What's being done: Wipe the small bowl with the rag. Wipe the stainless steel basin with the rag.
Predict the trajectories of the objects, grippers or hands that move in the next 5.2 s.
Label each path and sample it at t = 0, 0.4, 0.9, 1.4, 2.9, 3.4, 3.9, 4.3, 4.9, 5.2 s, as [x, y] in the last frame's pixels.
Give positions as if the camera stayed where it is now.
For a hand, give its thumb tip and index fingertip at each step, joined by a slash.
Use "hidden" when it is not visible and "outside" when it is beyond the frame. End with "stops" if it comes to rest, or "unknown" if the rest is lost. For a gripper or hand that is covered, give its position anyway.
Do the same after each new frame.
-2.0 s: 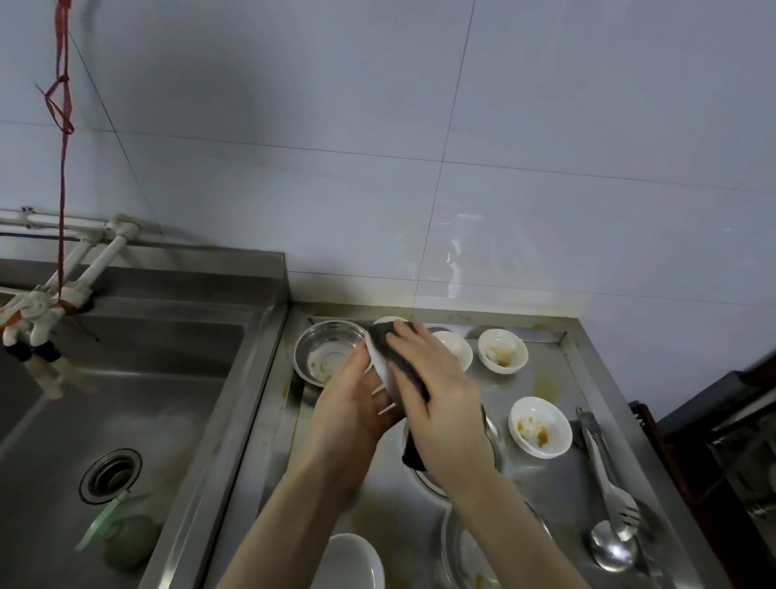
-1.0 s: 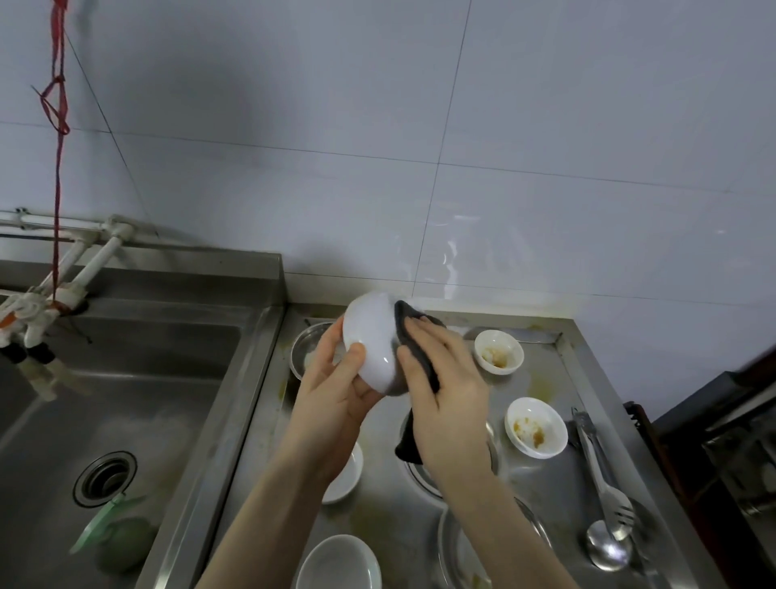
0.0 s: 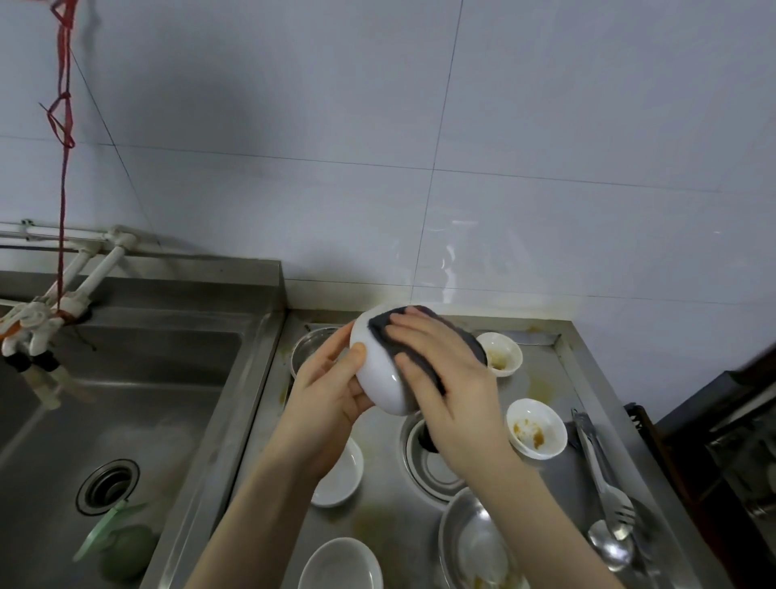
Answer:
small white bowl: [386, 359] [375, 345] [370, 353] [370, 355] [374, 402] [375, 417] [378, 431] stops
dark gray rag: [420, 352] [419, 410] [411, 354] [407, 364] [447, 414] [440, 418] [412, 398] [407, 397] [405, 341] [400, 400]
stainless steel basin: [315, 353] [315, 353] [315, 353] [315, 353] [315, 353] [315, 353] [331, 353] [322, 346] [358, 336] [380, 334]
left hand: [364, 345]/[381, 320] [336, 344]/[349, 316] [356, 352]/[372, 327] [322, 348]/[378, 345] [384, 412]/[393, 378] [376, 435]/[396, 411] [308, 380]/[300, 391] [310, 379]/[302, 374] [347, 384]/[328, 347] [362, 393]/[342, 344]
right hand: [406, 353]/[389, 322] [437, 358]/[430, 327] [380, 378]/[363, 345] [363, 407]/[346, 383] [451, 380]/[445, 369] [443, 395]/[438, 384] [421, 377]/[420, 372] [407, 373]/[406, 368] [400, 329]/[406, 315] [364, 389]/[352, 375]

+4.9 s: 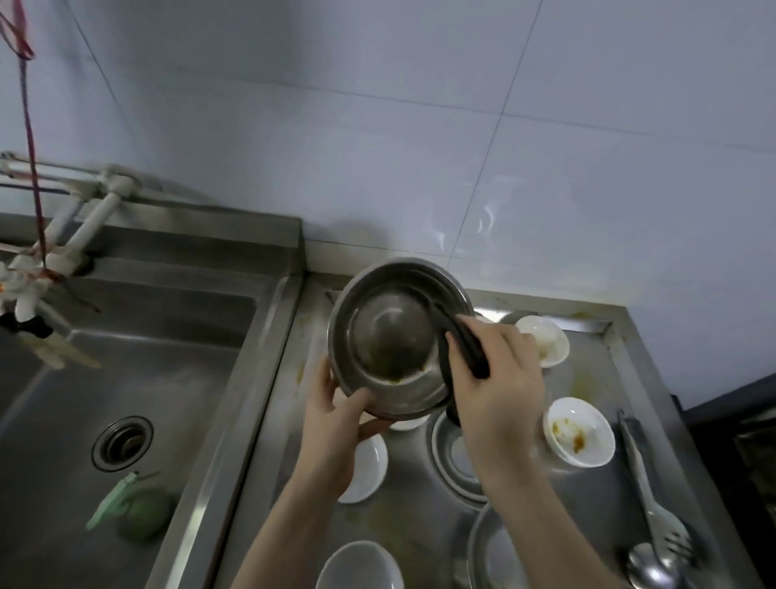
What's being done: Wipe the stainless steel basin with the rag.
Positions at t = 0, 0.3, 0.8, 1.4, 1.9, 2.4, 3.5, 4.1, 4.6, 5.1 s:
dark gray rag: [462, 355] [452, 431] [475, 393] [451, 411] [448, 411] [457, 390] [481, 384] [498, 384] [501, 373] [498, 388]
stainless steel basin: [400, 339] [432, 343] [426, 323] [425, 323] [412, 319] [449, 329] [454, 340] [447, 374] [449, 390] [475, 437]
left hand: [382, 394]/[360, 345] [403, 414]/[379, 350] [395, 407]/[371, 330] [404, 415]/[373, 328] [419, 408]/[377, 336] [428, 428]/[393, 343] [436, 391]/[390, 325] [386, 387]/[390, 326] [389, 342]/[400, 299] [422, 395]/[468, 341]
right hand: [457, 339]/[465, 320] [407, 412]/[392, 391] [426, 414]/[405, 383] [413, 417]/[387, 385] [460, 385]/[442, 373] [478, 356]/[501, 361] [507, 338]/[530, 352] [495, 346]/[533, 336] [503, 321]/[535, 312] [483, 355]/[505, 326]

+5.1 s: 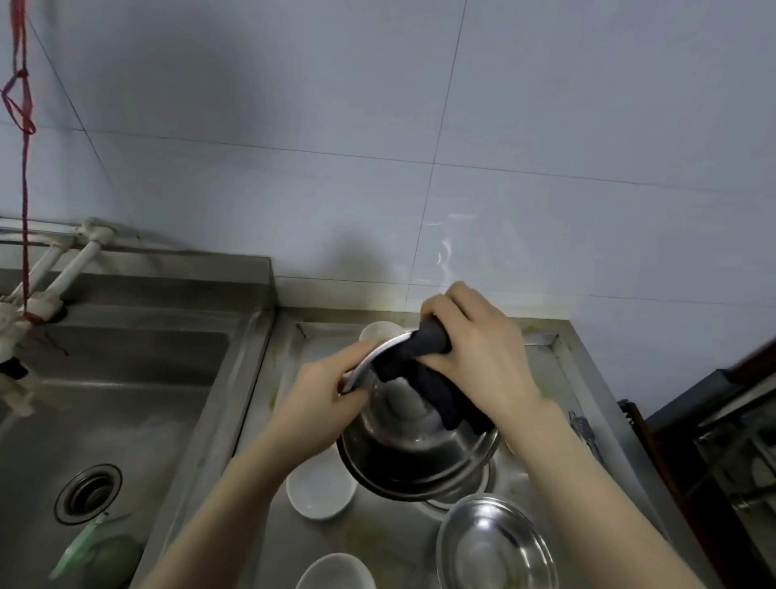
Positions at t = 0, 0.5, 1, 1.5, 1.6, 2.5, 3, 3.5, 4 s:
dark gray rag: [430, 374] [439, 387] [438, 374] [439, 363] [433, 371] [415, 361] [403, 341] [402, 336] [430, 370]
stainless steel basin: [415, 415] [396, 390] [402, 354] [397, 358] [399, 361] [398, 369] [394, 355] [394, 347] [366, 353]
left hand: [369, 383]/[401, 335] [340, 376]/[368, 329] [356, 389]/[358, 330] [363, 382]/[346, 325] [363, 405]/[359, 350] [356, 372]/[369, 358] [337, 346]/[361, 337] [340, 339]/[357, 321] [327, 355]/[327, 319]
right hand: [418, 349]/[432, 323] [431, 356]/[463, 335] [439, 332]/[473, 334] [446, 321]/[476, 326] [441, 327]/[474, 332] [401, 390]/[413, 347] [423, 357]/[412, 320] [427, 359]/[415, 314] [452, 357]/[440, 326]

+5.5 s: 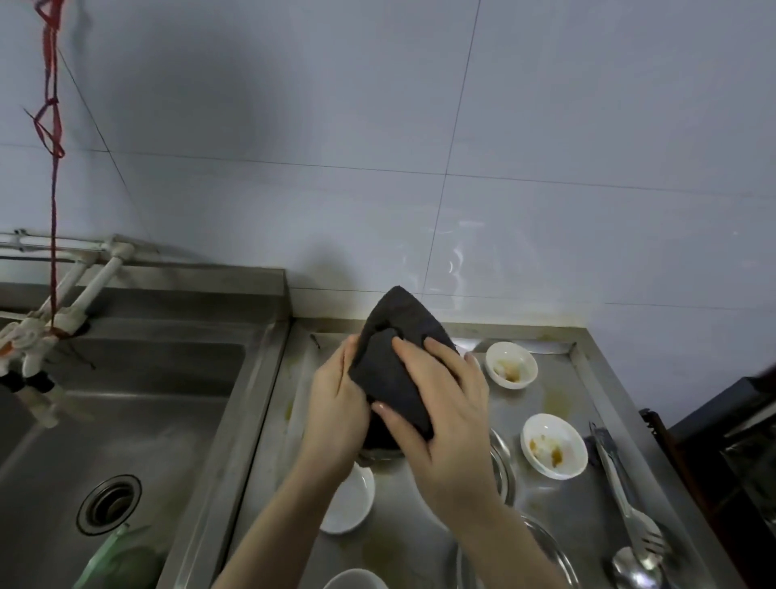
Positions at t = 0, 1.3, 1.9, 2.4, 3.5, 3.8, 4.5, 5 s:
dark gray rag: [395, 358] [399, 334] [431, 318] [465, 325] [422, 328] [395, 331] [429, 326] [427, 318]
stainless steel basin: [388, 395] [388, 399] [391, 374] [391, 356] [404, 370] [390, 368] [380, 357] [399, 373]
left hand: [366, 345]/[389, 355] [362, 356]/[387, 347] [347, 336]/[372, 325] [319, 326]/[360, 318] [373, 331]/[407, 327] [364, 330]/[396, 319] [323, 339]/[358, 326] [354, 347]/[386, 334]
right hand: [379, 398]/[392, 340] [389, 364]/[384, 319] [429, 300]/[422, 276] [477, 297]/[470, 275] [416, 309]/[419, 272] [386, 360]/[380, 310] [428, 319]/[436, 279] [420, 306]/[419, 270]

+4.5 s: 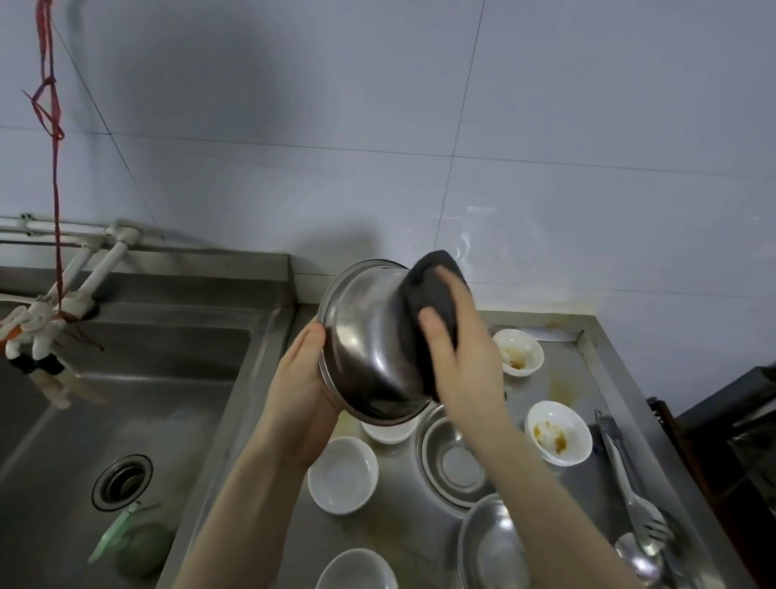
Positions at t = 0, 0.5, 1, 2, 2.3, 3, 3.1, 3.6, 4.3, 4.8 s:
dark gray rag: [432, 311] [430, 303] [378, 343] [376, 320] [444, 323] [439, 339] [460, 347] [403, 307] [388, 324] [429, 369]
stainless steel basin: [382, 342] [401, 358] [373, 339] [372, 341] [382, 348] [369, 331] [376, 343] [387, 370] [345, 324] [325, 335]
left hand: [325, 324]/[360, 311] [355, 332]/[388, 319] [329, 320]/[380, 320] [356, 327]/[378, 313] [344, 336]/[376, 320] [329, 326]/[348, 293] [331, 339]/[352, 301] [352, 363]/[370, 329] [315, 313]/[321, 316] [340, 359]/[346, 342]
right hand: [431, 304]/[439, 263] [423, 290]/[422, 254] [354, 398]/[343, 352] [348, 347]/[344, 291] [442, 275]/[439, 254] [425, 366]/[443, 316] [465, 324]/[481, 289] [383, 318]/[378, 276] [379, 362]/[381, 323] [440, 345]/[446, 324]

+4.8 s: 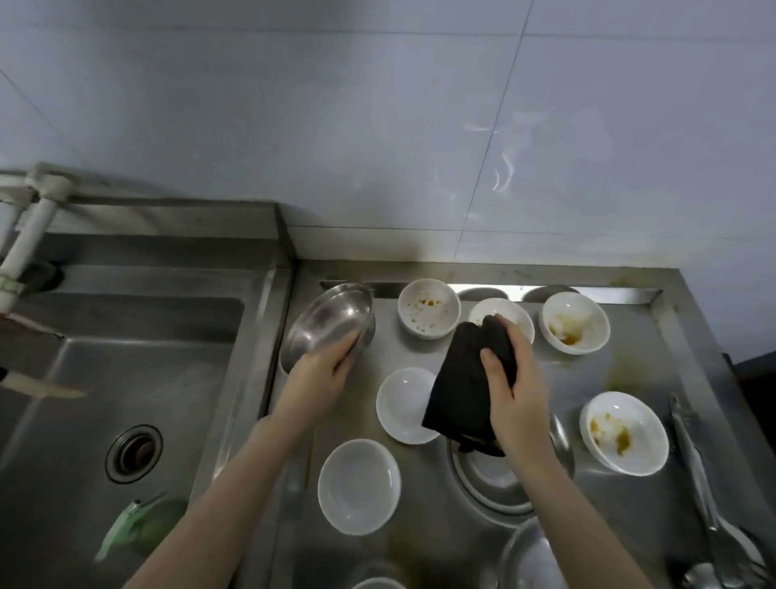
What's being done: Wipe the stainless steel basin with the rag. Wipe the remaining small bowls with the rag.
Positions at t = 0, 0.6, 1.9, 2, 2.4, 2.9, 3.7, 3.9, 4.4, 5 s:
dark gray rag: [470, 384] [497, 387] [524, 382] [530, 402] [547, 470] [590, 485] [597, 550] [651, 574] [665, 530] [670, 526]
stainless steel basin: [327, 328] [358, 338] [339, 348] stops
small white bowl with sauce specks: [429, 308] [429, 308] [458, 331] [460, 349] [444, 409] [492, 525] [501, 493] [501, 588] [518, 505] [516, 533]
left hand: [350, 355]/[357, 329] [382, 374]/[381, 351] [428, 353]/[412, 312] [428, 377]/[411, 326] [412, 446]/[390, 392] [429, 544]/[465, 490] [422, 541]/[448, 480] outside/[506, 517] [439, 557]/[439, 475] [438, 561]/[484, 447]
right hand: [488, 351]/[496, 318] [522, 349]/[531, 320] [494, 362]/[553, 321] [501, 381]/[565, 341] [520, 447]/[593, 390] [544, 476]/[628, 395] [572, 504]/[688, 483] [576, 545]/[708, 482] [622, 489]/outside [598, 494]/[761, 438]

